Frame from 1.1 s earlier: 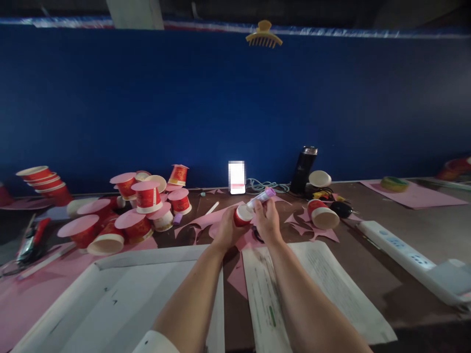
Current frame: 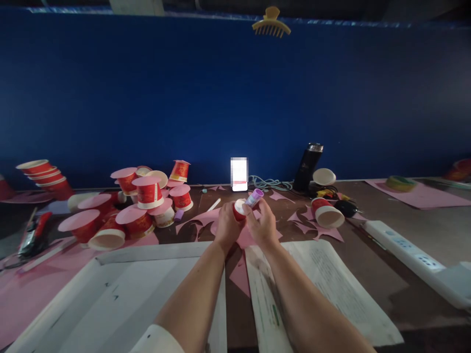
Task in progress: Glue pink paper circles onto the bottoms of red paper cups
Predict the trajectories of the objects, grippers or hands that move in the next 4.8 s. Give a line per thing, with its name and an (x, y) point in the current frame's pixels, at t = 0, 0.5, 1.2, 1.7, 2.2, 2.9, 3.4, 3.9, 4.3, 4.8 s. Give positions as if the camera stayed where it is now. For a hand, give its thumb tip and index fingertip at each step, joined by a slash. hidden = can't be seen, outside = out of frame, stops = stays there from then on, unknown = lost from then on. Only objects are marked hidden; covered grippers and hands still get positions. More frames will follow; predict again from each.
red paper cup: (239, 210) (239, 210) (245, 210) (247, 213) (248, 214) (246, 214) (242, 210) (241, 208) (241, 208) (235, 206)
purple and white glue stick: (254, 198) (252, 199) (269, 195) (269, 195) (269, 193) (259, 195) (267, 194) (270, 194) (262, 197) (275, 198)
left hand: (243, 216)/(240, 205) (245, 215)/(240, 208) (252, 218)/(245, 205) (253, 222)/(250, 207) (254, 222)/(248, 208) (253, 222)/(248, 207) (251, 216)/(244, 204) (250, 215)/(242, 203) (250, 214)/(241, 203) (246, 210)/(235, 200)
right hand: (246, 206)/(247, 199) (244, 208)/(244, 203) (263, 198)/(267, 190) (262, 198)/(266, 188) (262, 197)/(271, 184) (253, 200)/(258, 191) (260, 198)/(263, 192) (263, 198)/(268, 191) (255, 202)/(258, 196) (269, 197)/(270, 201)

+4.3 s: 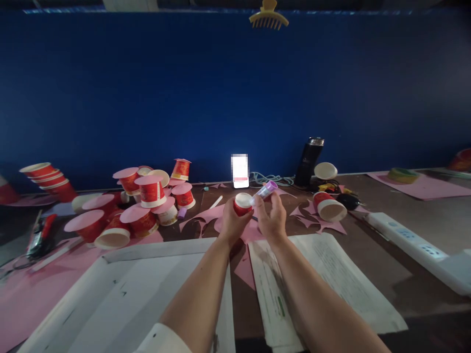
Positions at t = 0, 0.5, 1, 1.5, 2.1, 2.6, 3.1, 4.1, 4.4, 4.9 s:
red paper cup: (243, 204) (237, 202) (237, 202) (227, 196) (227, 200) stops
purple and white glue stick: (264, 192) (276, 193) (274, 198) (272, 199) (268, 198) (267, 198) (266, 199) (257, 202) stops
purple glue stick cap: (182, 213) (182, 213) (182, 213) (182, 213) (182, 213) (182, 213) (200, 213) (241, 212) stops
left hand: (252, 209)/(243, 199) (248, 205)/(237, 197) (248, 206)/(236, 197) (237, 199)/(221, 191) (234, 204)/(220, 196) (220, 195)/(213, 187) (188, 213)/(190, 213) (245, 216)/(242, 207) stops
right hand: (257, 197)/(259, 191) (270, 192)/(272, 196) (275, 192)/(272, 200) (270, 193)/(270, 200) (265, 194)/(267, 203) (264, 193)/(264, 201) (263, 194)/(263, 201) (260, 193)/(257, 203) (257, 194)/(255, 202) (254, 197)/(252, 201)

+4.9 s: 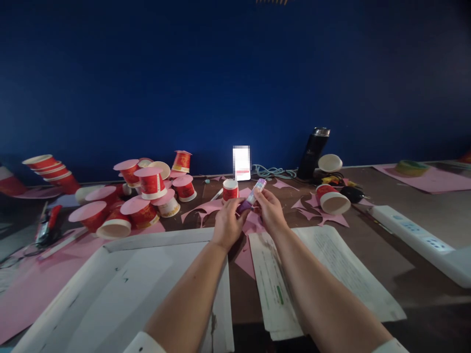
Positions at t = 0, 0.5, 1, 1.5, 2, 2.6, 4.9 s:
purple and white glue stick: (256, 191) (255, 189) (252, 191) (252, 192) (273, 194) (286, 196) (286, 196)
purple glue stick cap: (245, 205) (243, 204) (237, 205) (237, 204) (279, 201) (298, 201) (298, 201)
pink paper circle: (224, 216) (224, 216) (224, 216) (224, 216) (224, 216) (229, 219) (254, 181)
left hand: (249, 210)/(246, 200) (246, 209)/(244, 201) (243, 208)/(239, 202) (242, 208)/(239, 200) (223, 210)/(220, 208) (236, 220)/(223, 210) (237, 196)/(216, 180)
right hand: (256, 188)/(253, 193) (253, 189)/(254, 188) (248, 193)/(249, 194) (244, 196)/(247, 196) (282, 194)/(273, 191) (264, 192)/(266, 192) (258, 191)/(262, 196)

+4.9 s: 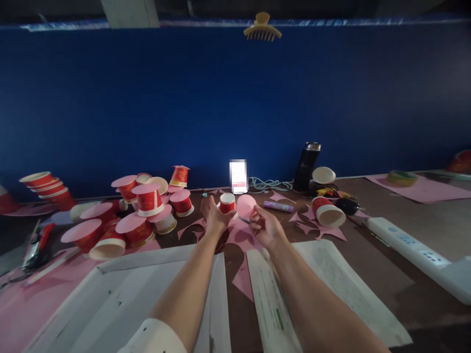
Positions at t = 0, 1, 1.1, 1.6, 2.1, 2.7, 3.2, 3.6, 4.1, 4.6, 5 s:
red paper cup: (227, 205) (238, 222) (238, 225) (238, 230) stops
pink paper circle: (246, 206) (247, 209) (245, 211) (241, 212) (239, 214) stops
left hand: (234, 210)/(213, 195) (248, 232)/(236, 214) (247, 232)/(232, 207) (226, 203)/(228, 219) (228, 207)/(225, 220) (231, 208)/(229, 220) (233, 210)/(231, 219) (234, 211)/(230, 219) (233, 212)/(229, 219) (232, 209)/(232, 217) (226, 208)/(233, 201)
right hand: (254, 206)/(258, 211) (256, 205)/(257, 204) (254, 206)/(256, 204) (250, 204)/(253, 204) (246, 208)/(251, 206) (244, 209)/(248, 209) (245, 209)/(248, 213) (244, 210)/(250, 214) (244, 210)/(249, 214) (248, 207)/(250, 204) (249, 206)/(241, 202)

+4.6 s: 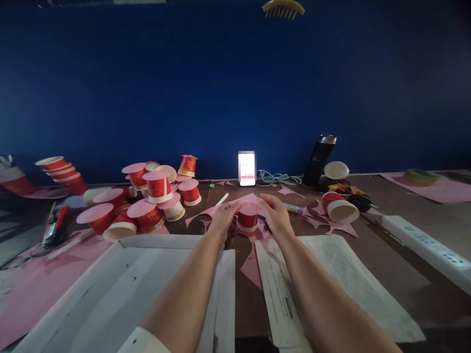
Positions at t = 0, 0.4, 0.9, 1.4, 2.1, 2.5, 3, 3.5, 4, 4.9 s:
left hand: (241, 200)/(241, 208) (236, 197)/(242, 192) (242, 202)/(246, 200) (242, 201)/(245, 200) (243, 202)/(244, 193) (244, 204)/(243, 194) (245, 205)/(243, 196) (239, 203)/(235, 191) (239, 204)/(234, 193) (249, 205)/(236, 192)
right hand: (258, 199)/(260, 195) (260, 197)/(251, 193) (253, 199)/(248, 199) (253, 199)/(250, 199) (254, 199)/(253, 191) (250, 203)/(251, 195) (250, 204)/(251, 195) (263, 196)/(263, 193) (258, 200)/(260, 195) (255, 200)/(258, 196)

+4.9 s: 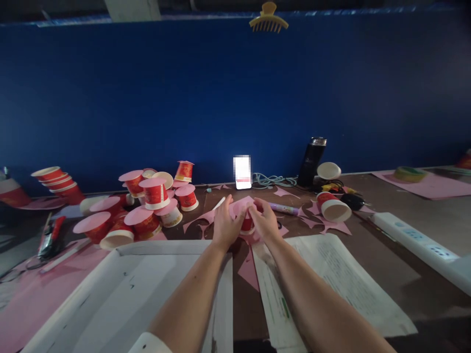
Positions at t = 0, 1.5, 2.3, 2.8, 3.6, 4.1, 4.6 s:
left hand: (245, 208)/(231, 196) (242, 210)/(233, 196) (241, 210)/(237, 197) (242, 210)/(236, 197) (240, 208)/(239, 201) stops
right hand: (249, 203)/(253, 198) (252, 201)/(252, 199) (250, 204)/(251, 195) (247, 208)/(249, 198) (245, 204)/(244, 198) stops

